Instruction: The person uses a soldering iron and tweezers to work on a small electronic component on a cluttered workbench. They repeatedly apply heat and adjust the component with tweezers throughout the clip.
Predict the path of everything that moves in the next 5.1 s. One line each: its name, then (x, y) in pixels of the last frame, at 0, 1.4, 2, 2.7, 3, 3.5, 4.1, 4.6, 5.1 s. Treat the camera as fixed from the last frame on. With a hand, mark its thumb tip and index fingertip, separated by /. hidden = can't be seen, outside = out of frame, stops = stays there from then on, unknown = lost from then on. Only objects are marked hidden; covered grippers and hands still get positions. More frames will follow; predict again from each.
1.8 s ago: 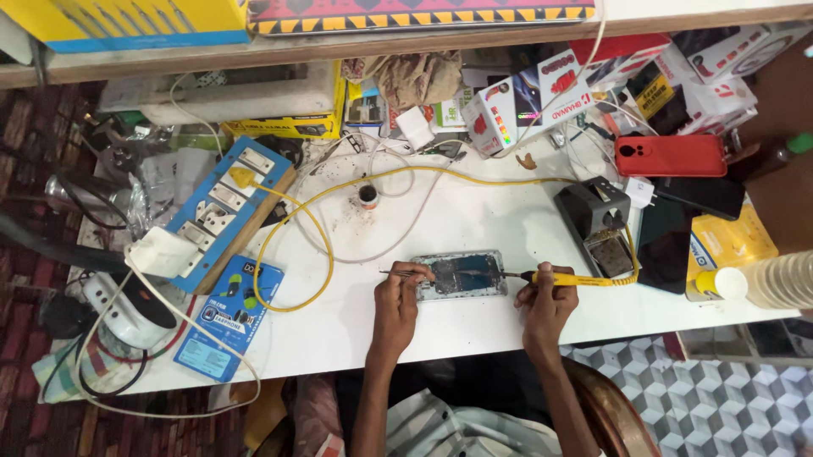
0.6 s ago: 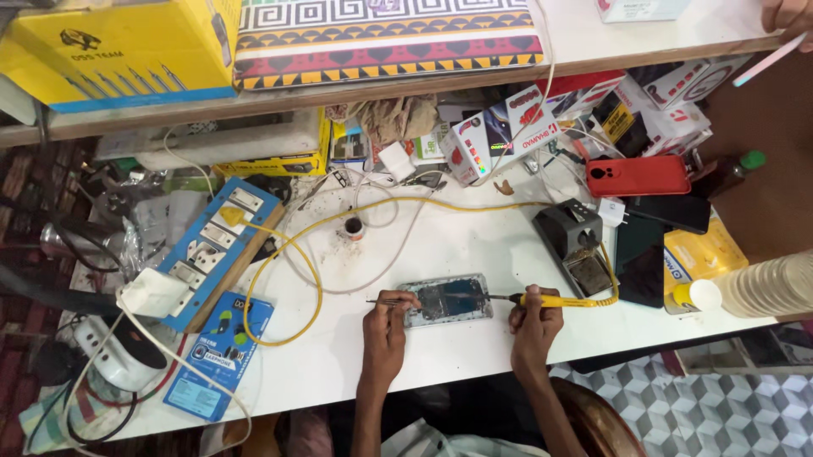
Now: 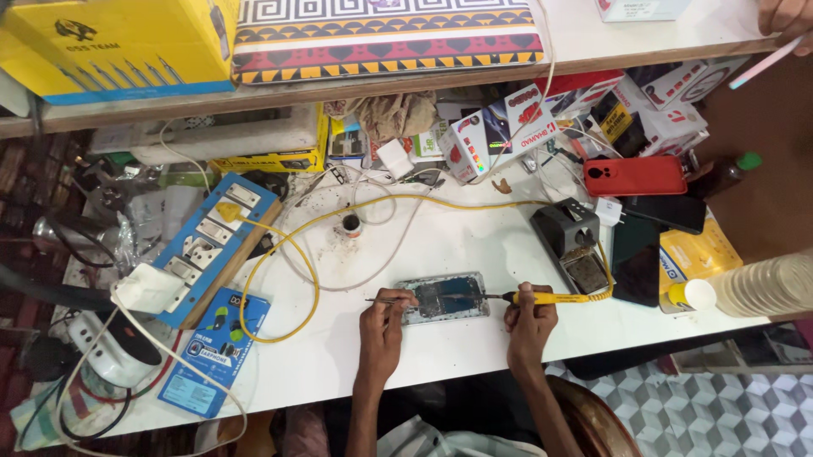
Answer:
yellow soldering iron: (525, 297) (529, 300) (530, 300) (531, 302) (529, 300) (526, 297) (526, 296) (526, 297) (545, 301)
right hand: (528, 287)/(522, 296) (533, 288)/(524, 298) (535, 287)/(524, 297) (533, 287)/(526, 296) (533, 289)/(525, 296) (529, 284)/(521, 291) (528, 282)/(520, 291) (530, 285)/(521, 292) (553, 287)/(544, 301)

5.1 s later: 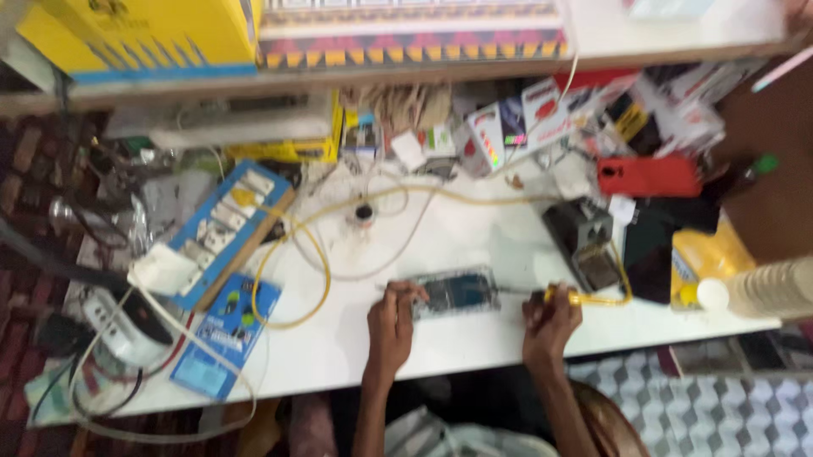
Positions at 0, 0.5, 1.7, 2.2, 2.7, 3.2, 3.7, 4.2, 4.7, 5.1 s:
yellow soldering iron: (555, 296) (547, 292) (530, 289) stops
right hand: (564, 282)/(554, 296) (552, 279)/(545, 287) (533, 276)/(529, 288) (533, 277)/(527, 292) stops

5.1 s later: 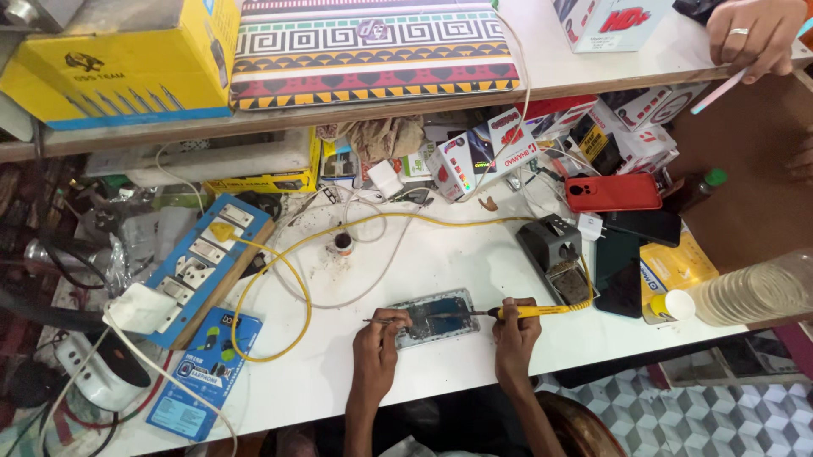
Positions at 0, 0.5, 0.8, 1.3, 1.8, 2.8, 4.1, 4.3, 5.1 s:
metal tweezers: (391, 321) (389, 323) (389, 320) (388, 322) (386, 317) (391, 320) (385, 318) (386, 319) (237, 411)
left hand: (395, 319)/(402, 317) (395, 318)/(405, 320) (395, 319)/(400, 317) (395, 319)/(400, 321) (392, 316)/(398, 313) (393, 318)/(401, 317) (392, 316)/(401, 317) (393, 316)/(400, 317) (290, 378)/(286, 372)

